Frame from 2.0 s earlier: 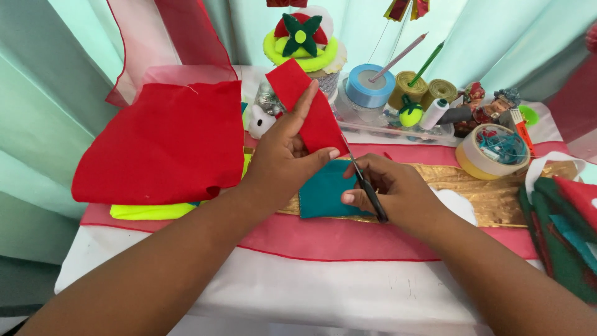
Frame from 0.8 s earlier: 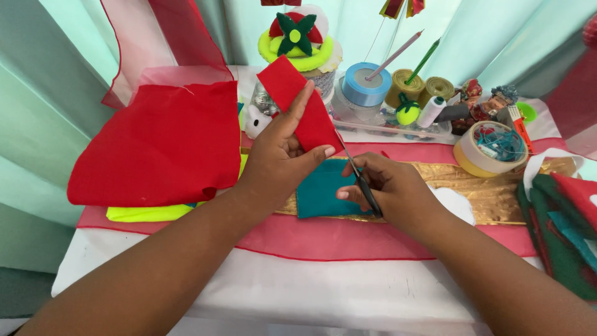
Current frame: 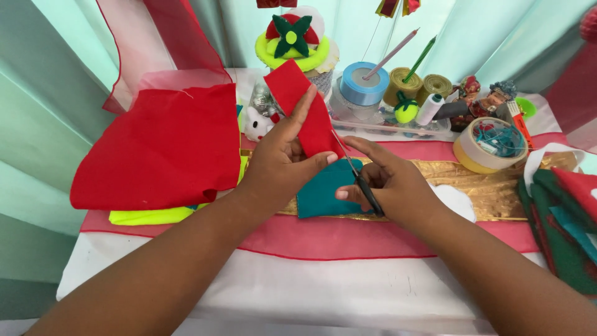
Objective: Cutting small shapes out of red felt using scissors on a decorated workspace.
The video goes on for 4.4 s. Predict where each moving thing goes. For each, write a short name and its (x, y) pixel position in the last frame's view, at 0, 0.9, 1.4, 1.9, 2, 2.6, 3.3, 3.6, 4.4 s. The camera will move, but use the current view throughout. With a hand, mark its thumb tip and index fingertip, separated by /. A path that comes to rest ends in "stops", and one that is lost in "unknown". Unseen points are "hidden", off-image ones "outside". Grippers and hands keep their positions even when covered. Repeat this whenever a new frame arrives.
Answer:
red felt strip: (306, 110) (302, 118) (308, 122) (308, 123) (311, 123) (309, 122) (318, 132) stops
left hand: (330, 163)/(312, 89) (316, 151)/(319, 101) (322, 159)/(323, 104) (325, 163)/(324, 105) (326, 165)/(326, 106) (328, 163)/(325, 101) (333, 174)/(335, 113) (334, 174)/(335, 112) (317, 146)/(315, 99)
right hand: (341, 197)/(343, 141) (341, 196)/(342, 142) (342, 196)/(340, 155) (344, 199)/(343, 180) (344, 200)/(344, 183) (340, 198)/(340, 176) (339, 201)/(340, 148) (341, 196)/(344, 172) (342, 196)/(346, 175)

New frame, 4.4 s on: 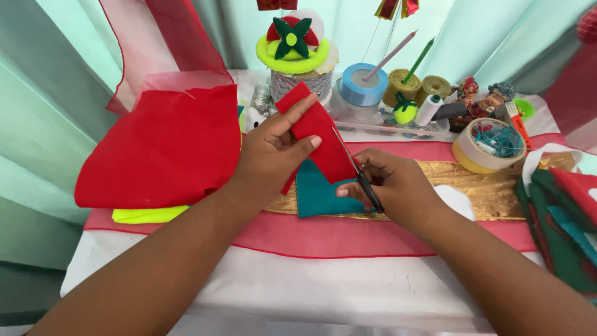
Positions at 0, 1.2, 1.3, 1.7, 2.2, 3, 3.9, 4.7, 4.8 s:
red felt strip: (318, 132) (324, 140) (325, 140) (334, 152) (336, 157) (334, 158) (334, 158) (341, 172) (340, 172)
left hand: (317, 147)/(315, 101) (324, 159)/(323, 104) (325, 159)/(325, 104) (332, 169)/(336, 115) (329, 163)/(331, 114) (324, 157)/(327, 114) (321, 154)/(320, 113) (332, 163)/(327, 108) (331, 163)/(323, 105)
right hand: (341, 197)/(346, 176) (340, 194)/(346, 138) (342, 194)/(347, 139) (343, 194)/(349, 132) (342, 194)/(346, 133) (341, 195)/(345, 135) (339, 191)/(346, 135) (338, 192)/(346, 130) (338, 192)/(346, 128)

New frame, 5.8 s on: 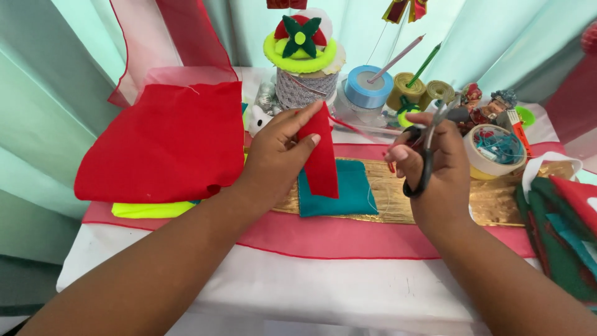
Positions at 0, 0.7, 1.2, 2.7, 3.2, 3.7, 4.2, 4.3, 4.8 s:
red felt strip: (319, 150) (331, 154) (341, 165) (345, 167) (342, 166) (344, 167) (348, 173) stops
black-handled scissors: (426, 151) (364, 175) (366, 172) (367, 165) (426, 163) (370, 175) stops
left hand: (316, 138)/(320, 100) (326, 147)/(331, 106) (338, 160)/(339, 115) (339, 164)/(341, 121) (335, 163)/(346, 123) (340, 169)/(348, 124) stops
right hand: (398, 143)/(411, 115) (347, 192)/(347, 174) (350, 181)/(359, 137) (349, 178)/(361, 164) (405, 179)/(418, 167) (352, 190)/(358, 175) (352, 184)/(354, 177) stops

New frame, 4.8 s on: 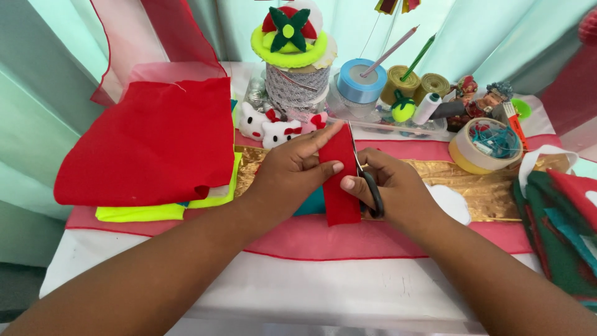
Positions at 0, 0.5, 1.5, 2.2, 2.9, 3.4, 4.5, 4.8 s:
red felt strip: (340, 173) (340, 174) (342, 174) (323, 172) (323, 177) (325, 183) (332, 184) (330, 182)
black-handled scissors: (361, 171) (360, 171) (359, 171) (422, 174) (393, 185) (391, 181) (420, 141) (430, 137)
left hand: (334, 172)/(341, 125) (333, 172)/(340, 126) (334, 166)/(333, 123) (325, 165)/(320, 99) (328, 166)/(334, 128) (332, 171)/(337, 156) (336, 172)/(342, 160) (334, 166)/(337, 161)
right hand: (344, 183)/(347, 176) (342, 182)/(342, 173) (338, 180)/(344, 175) (404, 186)/(401, 146) (377, 207)/(377, 176) (373, 206)/(380, 177) (404, 163)/(404, 140) (419, 155)/(420, 136)

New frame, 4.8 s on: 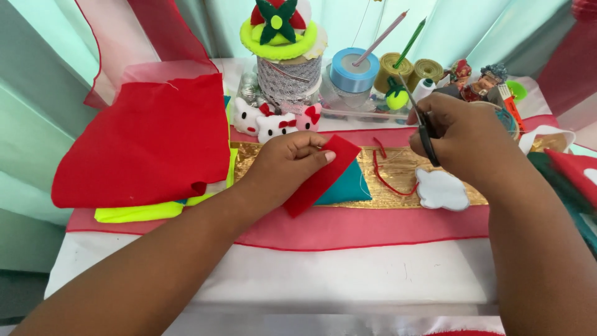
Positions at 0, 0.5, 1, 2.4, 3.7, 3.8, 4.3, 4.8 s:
red felt strip: (324, 175) (316, 172) (322, 172) (320, 177) (314, 178) (319, 185) (359, 131) (339, 131)
black-handled scissors: (421, 123) (386, 165) (379, 166) (368, 165) (417, 166) (407, 148) (434, 108) (400, 131)
left hand: (327, 158)/(330, 153) (320, 148)/(324, 146) (325, 151)/(330, 152) (324, 155)/(329, 158) (326, 159)/(333, 146) (334, 169)/(342, 140) (321, 148)/(319, 118) (289, 119)/(292, 92)
right hand: (411, 142)/(411, 123) (374, 189)/(385, 175) (363, 195)/(377, 178) (355, 197)/(348, 138) (400, 184)/(396, 160) (388, 174)/(380, 143) (402, 125)/(412, 104) (379, 151)/(383, 126)

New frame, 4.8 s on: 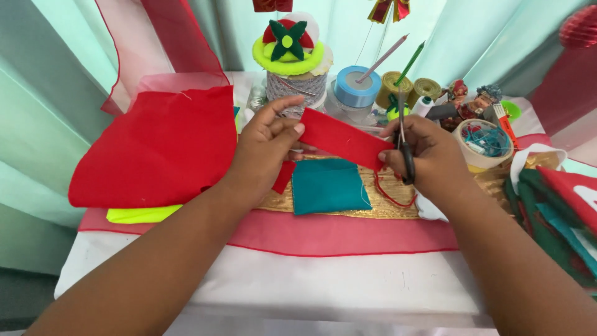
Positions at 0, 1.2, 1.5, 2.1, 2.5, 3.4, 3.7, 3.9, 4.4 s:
red felt strip: (345, 139) (324, 134) (333, 143) (338, 147) (338, 146) (347, 156) (346, 155) (347, 155) (350, 161)
black-handled scissors: (403, 142) (359, 168) (360, 170) (362, 171) (362, 171) (366, 163) stops
left hand: (299, 126)/(302, 101) (321, 153)/(316, 95) (334, 166)/(329, 100) (336, 169)/(334, 105) (337, 170)/(333, 106) (345, 180)/(340, 119) (343, 178)/(340, 118) (344, 178)/(340, 117) (345, 184)/(345, 121)
right hand: (383, 161)/(387, 136) (343, 179)/(347, 164) (342, 182)/(345, 172) (340, 180)/(345, 172) (339, 179)/(344, 172) (343, 167)/(349, 163) (342, 167)/(349, 164) (342, 168)/(349, 160) (348, 167)/(363, 122)

